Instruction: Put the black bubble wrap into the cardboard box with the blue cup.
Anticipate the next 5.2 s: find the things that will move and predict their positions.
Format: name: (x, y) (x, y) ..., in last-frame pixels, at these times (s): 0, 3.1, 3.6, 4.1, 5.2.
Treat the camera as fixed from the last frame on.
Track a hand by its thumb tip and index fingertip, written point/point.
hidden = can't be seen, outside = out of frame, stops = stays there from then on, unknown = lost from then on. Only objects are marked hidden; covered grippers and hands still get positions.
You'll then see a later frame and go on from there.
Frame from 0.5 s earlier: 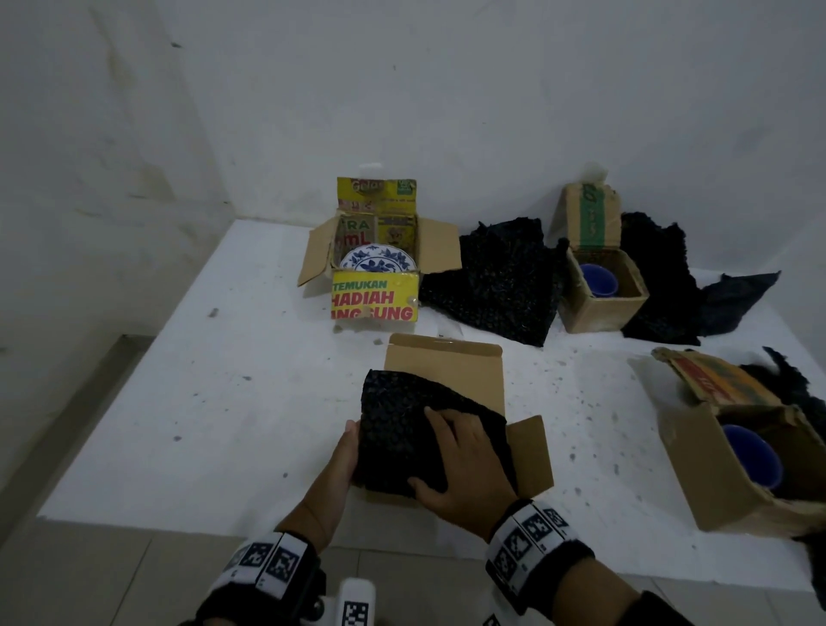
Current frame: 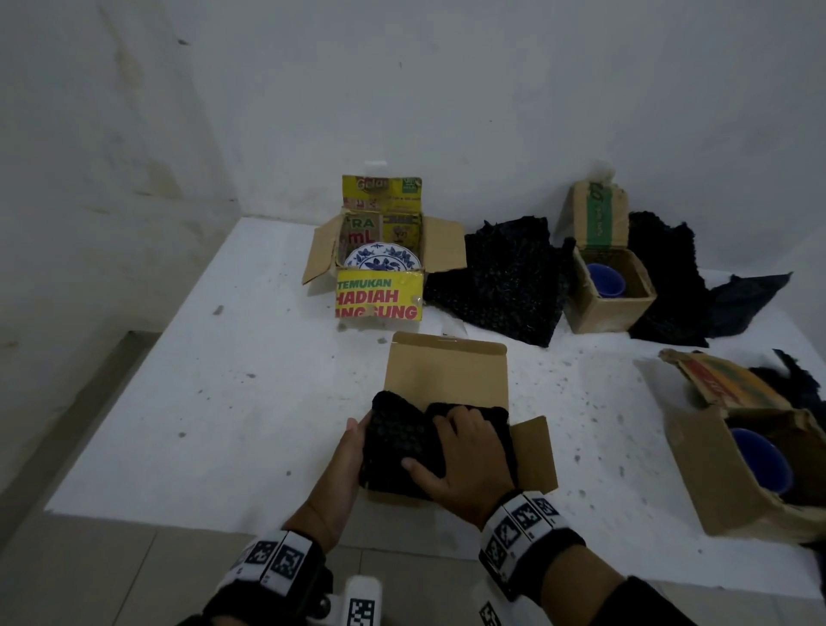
folded black bubble wrap sheet: (423, 445) (429, 455) (433, 458) (434, 457) (442, 459)
right hand: (402, 456)/(431, 439) (411, 462)/(438, 430) (515, 523)/(490, 474) (441, 467)/(465, 452) (482, 469)/(499, 420)

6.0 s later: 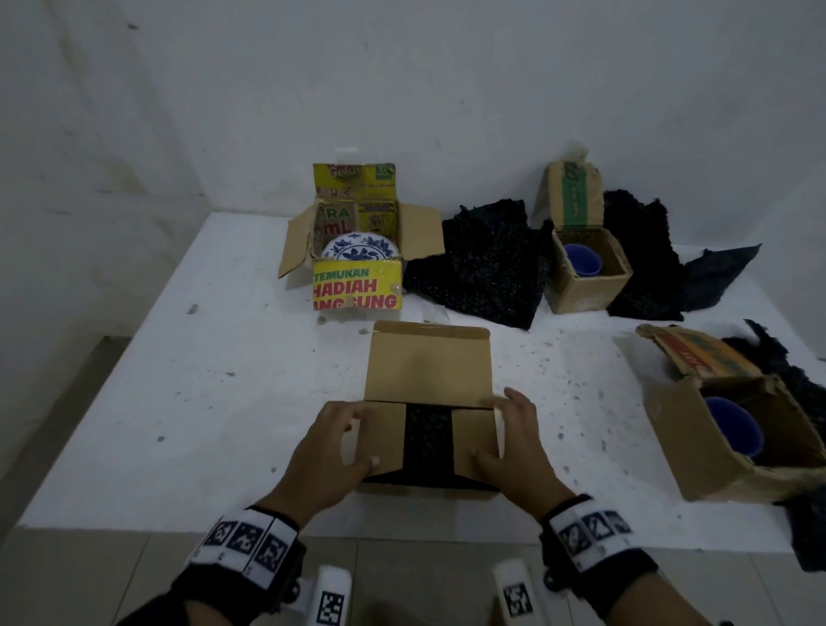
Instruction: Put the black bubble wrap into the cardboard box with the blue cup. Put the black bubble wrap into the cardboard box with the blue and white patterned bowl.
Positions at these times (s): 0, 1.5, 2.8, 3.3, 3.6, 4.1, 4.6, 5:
plain brown cardboard box: (429, 419) (414, 446) (420, 442) (429, 458) (429, 458) (429, 458) (429, 458) hidden
small black bubble wrap piece: hidden hidden hidden hidden hidden (512, 266) (513, 220) (433, 185)
left hand: (382, 457)/(378, 408) (389, 477)/(368, 416) (387, 478)/(365, 415) (415, 422)/(408, 352) (490, 325)/(483, 285) (530, 307)/(513, 288) (502, 222)/(503, 210) (408, 190)/(424, 178)
right hand: (477, 451)/(479, 402) (410, 493)/(436, 441) (437, 539)/(443, 449) (439, 447)/(438, 407) (509, 333)/(503, 308) (531, 280)/(534, 284) (523, 236)/(516, 207) (460, 188)/(449, 179)

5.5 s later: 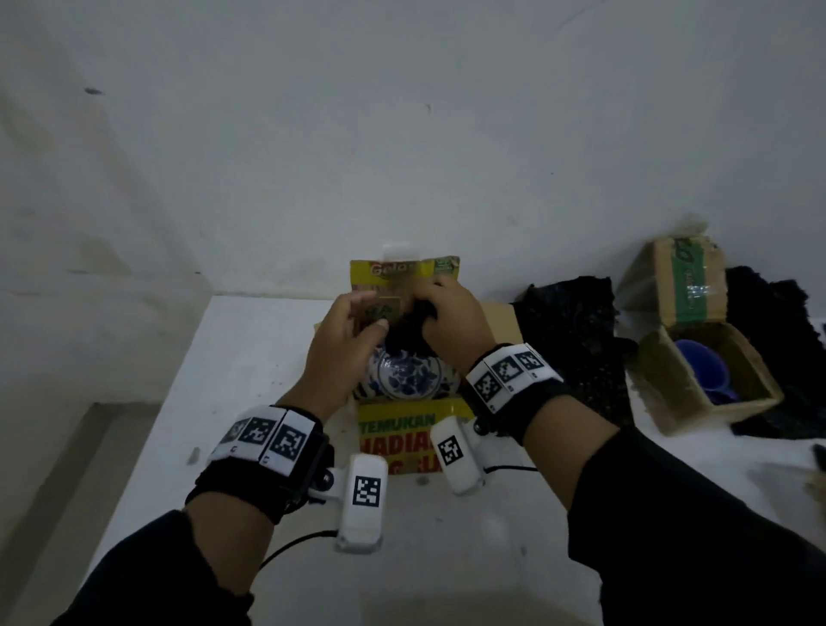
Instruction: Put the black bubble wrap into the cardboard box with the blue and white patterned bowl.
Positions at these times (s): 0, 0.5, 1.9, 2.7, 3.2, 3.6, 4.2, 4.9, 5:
small black bubble wrap piece: (412, 327) (383, 319) (374, 338) stops
left hand: (383, 316)/(382, 295) (349, 339)/(367, 315) (338, 336)/(351, 312) (343, 338)/(350, 313) (345, 341)/(353, 316) (346, 346)/(349, 318) (350, 348)/(350, 320) (362, 338)/(358, 313) (388, 335)/(377, 308)
right hand: (430, 319)/(409, 312) (383, 336)/(397, 309) (395, 385)/(367, 325) (393, 387)/(368, 325) (387, 394)/(366, 329) (386, 387)/(367, 333) (396, 391)/(361, 330) (386, 370)/(380, 341) (409, 354)/(401, 330)

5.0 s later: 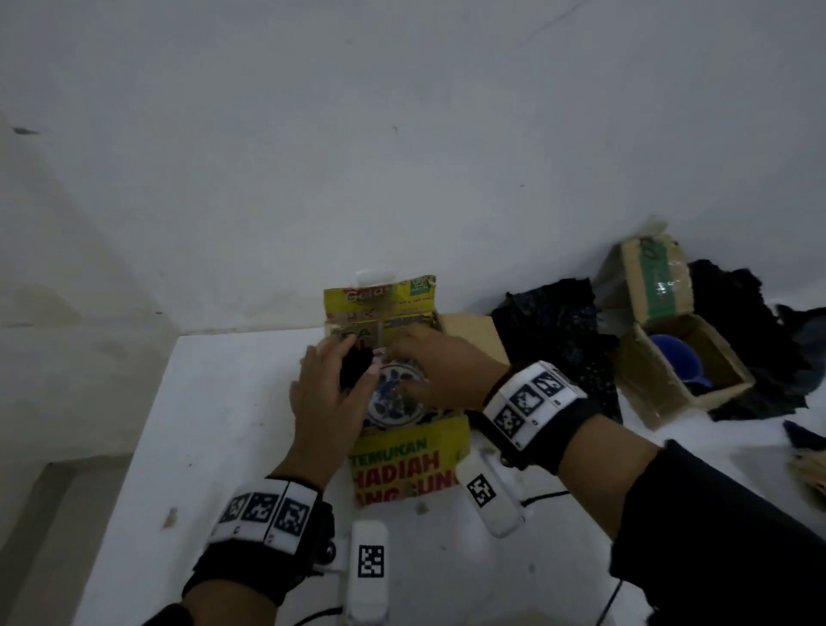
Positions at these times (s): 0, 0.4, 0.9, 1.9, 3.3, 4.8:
small black bubble wrap piece: hidden (547, 337) (554, 341) (538, 295) (418, 331) (416, 338)
left hand: (370, 365)/(356, 336) (549, 374)/(557, 318) (551, 371)/(553, 319) (510, 280)/(543, 274) (320, 373)/(339, 346) (318, 370)/(331, 339)
right hand: (394, 381)/(382, 356) (533, 347)/(555, 309) (565, 342)/(568, 350) (550, 295)/(557, 276) (380, 393)/(399, 335) (380, 416)/(400, 340)

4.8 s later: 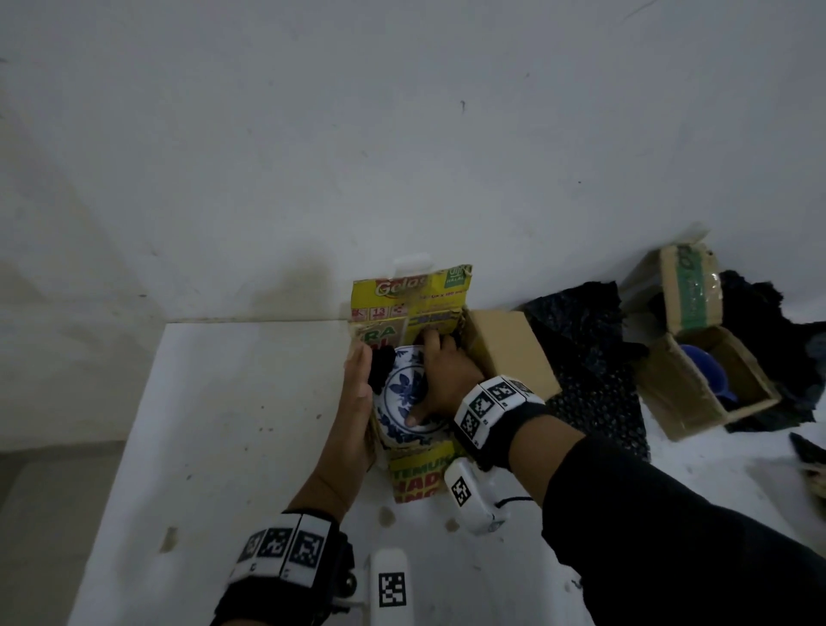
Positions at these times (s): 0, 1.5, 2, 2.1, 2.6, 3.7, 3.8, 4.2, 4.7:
small black bubble wrap piece: hidden hidden hidden hidden hidden (638, 359) (665, 347) (741, 314) (540, 359)
left hand: (371, 384)/(367, 341) (380, 386)/(370, 345) (383, 389)/(372, 345) (382, 390)/(372, 345) (405, 382)/(379, 342) (612, 376)/(616, 329) (632, 360)/(632, 315) (645, 300)/(667, 283) (493, 324)/(493, 318)
right hand: (407, 423)/(425, 339) (407, 407)/(433, 357) (405, 420)/(429, 341) (404, 420)/(428, 342) (421, 396)/(427, 343) (620, 361)/(613, 346) (643, 347)/(635, 333) (720, 311)/(701, 293) (519, 346)/(506, 333)

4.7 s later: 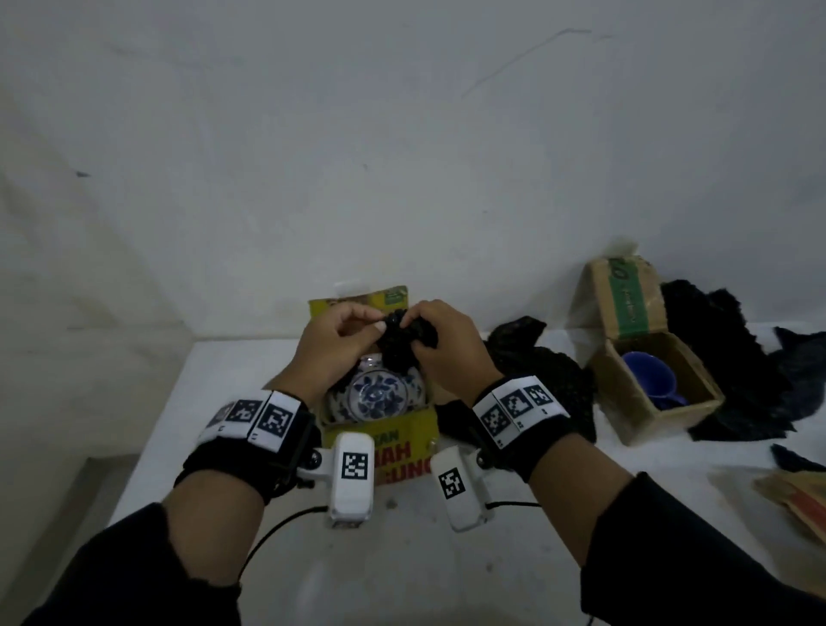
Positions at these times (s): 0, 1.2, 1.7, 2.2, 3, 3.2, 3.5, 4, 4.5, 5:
small black bubble wrap piece: (404, 339) hidden (351, 414) (352, 416) (343, 417) stops
black bubble wrap piece: hidden hidden hidden hidden hidden hidden (520, 339) (544, 342) (539, 349) (547, 357)

